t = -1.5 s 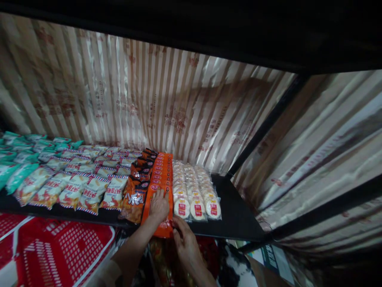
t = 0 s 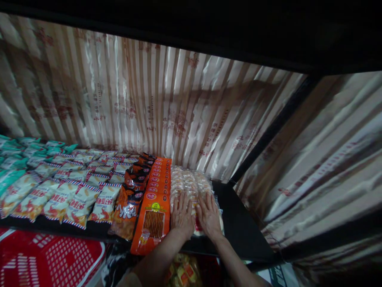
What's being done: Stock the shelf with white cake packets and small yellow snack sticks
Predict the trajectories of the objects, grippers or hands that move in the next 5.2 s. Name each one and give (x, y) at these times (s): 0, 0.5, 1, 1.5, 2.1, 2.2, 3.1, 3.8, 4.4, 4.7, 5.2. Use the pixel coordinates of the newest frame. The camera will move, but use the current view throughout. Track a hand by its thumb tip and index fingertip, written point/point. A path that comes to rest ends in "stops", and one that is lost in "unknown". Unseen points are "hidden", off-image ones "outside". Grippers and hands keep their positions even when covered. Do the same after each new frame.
left hand: (196, 215)/(192, 200) (200, 210)/(196, 196) (200, 210)/(196, 196) (195, 203)/(191, 191) (182, 186)/(177, 179) (182, 186)/(177, 179) (175, 170)/(171, 166) (174, 168)/(171, 166) (174, 168)/(171, 166) (173, 166)/(170, 164) (200, 196)/(199, 186)
right hand: (199, 207)/(199, 198) (201, 204)/(203, 194) (203, 205)/(204, 196) (208, 203)/(209, 195) (212, 192)/(211, 187) (211, 191)/(209, 186) (182, 163)/(178, 161) (173, 163)/(171, 163) (172, 162)/(170, 162) (177, 160)/(175, 161) (214, 175)/(209, 174)

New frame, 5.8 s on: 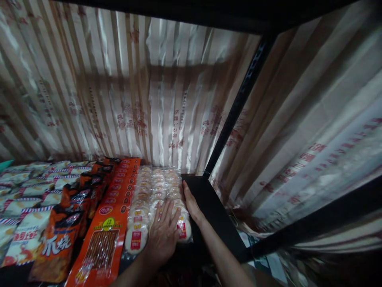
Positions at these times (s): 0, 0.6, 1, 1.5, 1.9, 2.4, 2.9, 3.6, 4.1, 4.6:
left hand: (177, 229)/(181, 210) (168, 239)/(168, 218) (152, 239)/(150, 219) (165, 222)/(163, 205) (166, 220)/(164, 205) (166, 222)/(164, 205) (157, 207)/(154, 194) (153, 201)/(150, 190) (153, 202)/(150, 191) (154, 199)/(148, 187)
right hand: (187, 187)/(183, 181) (200, 198)/(194, 189) (188, 216)/(187, 203) (170, 213)/(168, 199) (170, 214)/(167, 200) (169, 215)/(167, 202) (163, 205)/(163, 192) (160, 205)/(162, 192) (161, 205)/(162, 192) (160, 202)/(162, 187)

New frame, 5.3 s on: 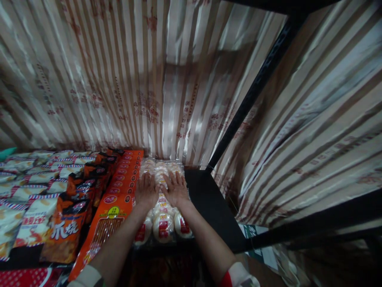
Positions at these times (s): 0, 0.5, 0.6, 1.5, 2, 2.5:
left hand: (158, 186)/(153, 176) (157, 186)/(152, 176) (157, 185)/(152, 175) (157, 177)/(152, 169) (158, 176)/(153, 167) (160, 222)/(164, 207)
right hand: (161, 186)/(164, 175) (162, 186)/(164, 175) (162, 186)/(164, 174) (162, 179)/(165, 169) (163, 177)/(165, 166) (164, 219)/(160, 204)

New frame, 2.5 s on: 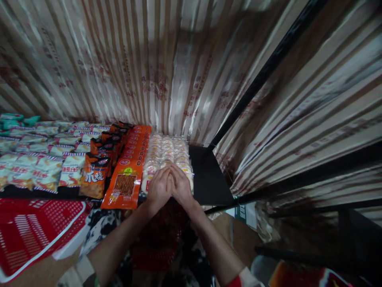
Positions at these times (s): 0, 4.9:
red plastic basket of yellow snacks: (158, 235) (185, 270)
left hand: (169, 177)/(171, 169) (170, 274)/(167, 271)
right hand: (171, 177)/(168, 166) (176, 277)/(174, 276)

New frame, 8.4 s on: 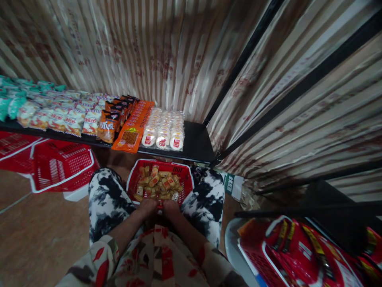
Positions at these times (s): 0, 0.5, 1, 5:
left hand: (157, 209)/(158, 207) (157, 211)/(160, 207) (158, 212)/(159, 208) (162, 179)/(163, 180)

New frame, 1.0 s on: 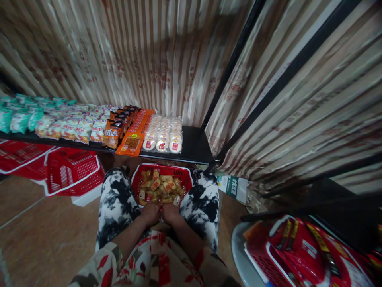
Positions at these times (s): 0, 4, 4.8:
small yellow snack stick packet: hidden (169, 181) (176, 176)
left hand: (160, 213)/(161, 209) (162, 181)/(164, 182) (170, 177)/(172, 170)
right hand: (161, 212)/(162, 211) (172, 179)/(173, 180) (182, 176)/(185, 174)

